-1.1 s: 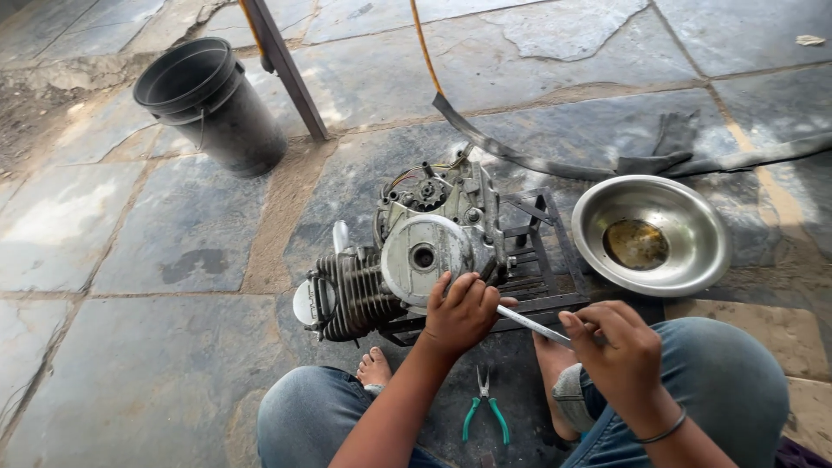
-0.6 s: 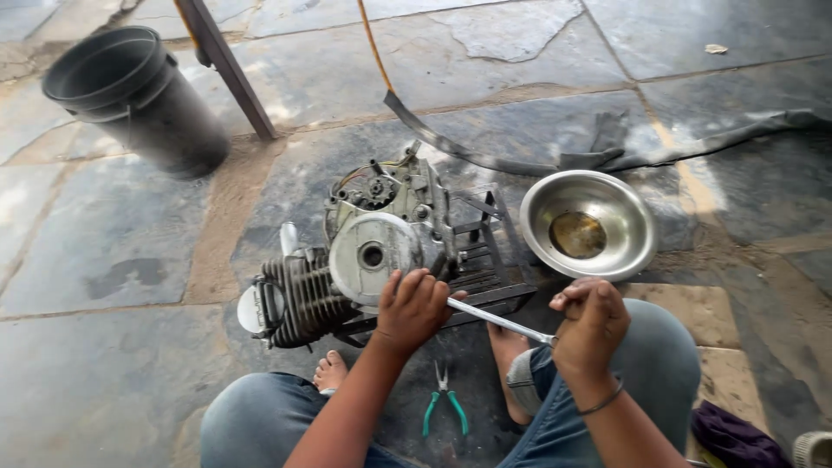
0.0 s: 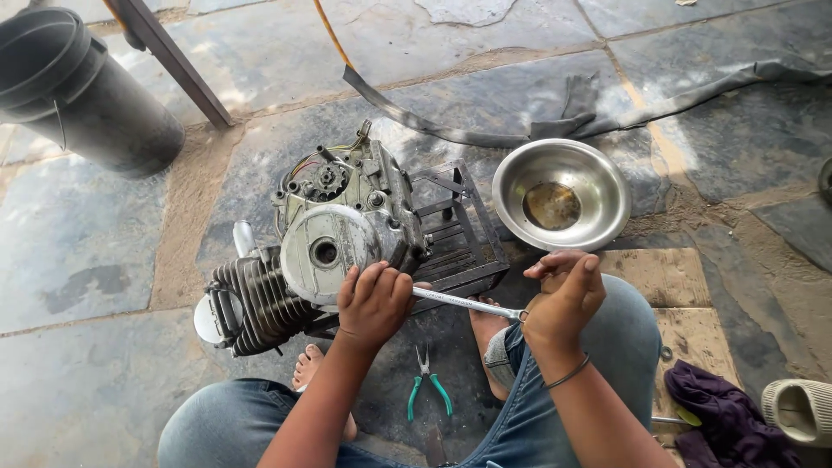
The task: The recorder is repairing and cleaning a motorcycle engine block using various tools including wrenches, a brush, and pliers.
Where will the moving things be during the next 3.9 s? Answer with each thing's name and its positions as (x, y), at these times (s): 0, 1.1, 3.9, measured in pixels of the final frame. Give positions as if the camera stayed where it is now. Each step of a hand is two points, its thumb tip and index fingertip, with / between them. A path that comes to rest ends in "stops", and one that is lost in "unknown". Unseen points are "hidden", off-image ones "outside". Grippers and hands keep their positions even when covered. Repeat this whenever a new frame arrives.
long silver wrench: (463, 302) (461, 280) (455, 246)
right hand: (596, 262)/(553, 263) (538, 245)/(510, 253) (440, 249)/(426, 257)

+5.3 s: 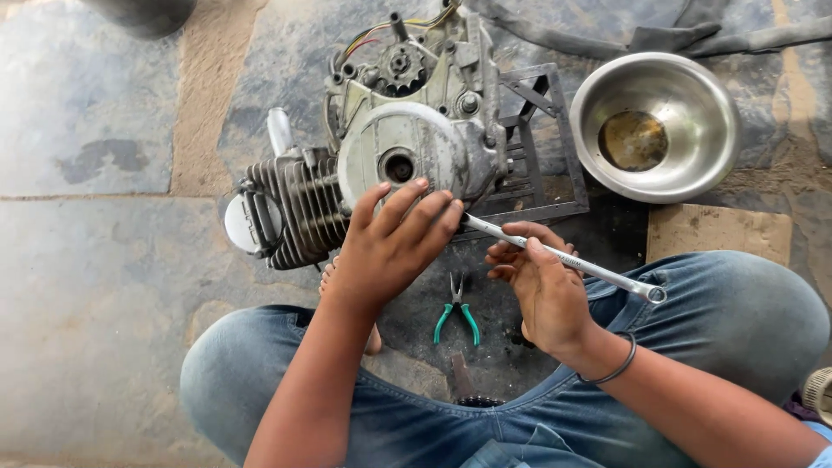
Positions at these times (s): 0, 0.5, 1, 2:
long silver wrench: (562, 256) (543, 199) (559, 176) (544, 286)
left hand: (437, 228)/(455, 202) (448, 234)/(458, 220) (459, 244)/(459, 216) (458, 242)/(459, 219)
right hand: (536, 243)/(510, 231) (524, 201)/(502, 197) (516, 190)/(498, 187) (490, 255)/(478, 250)

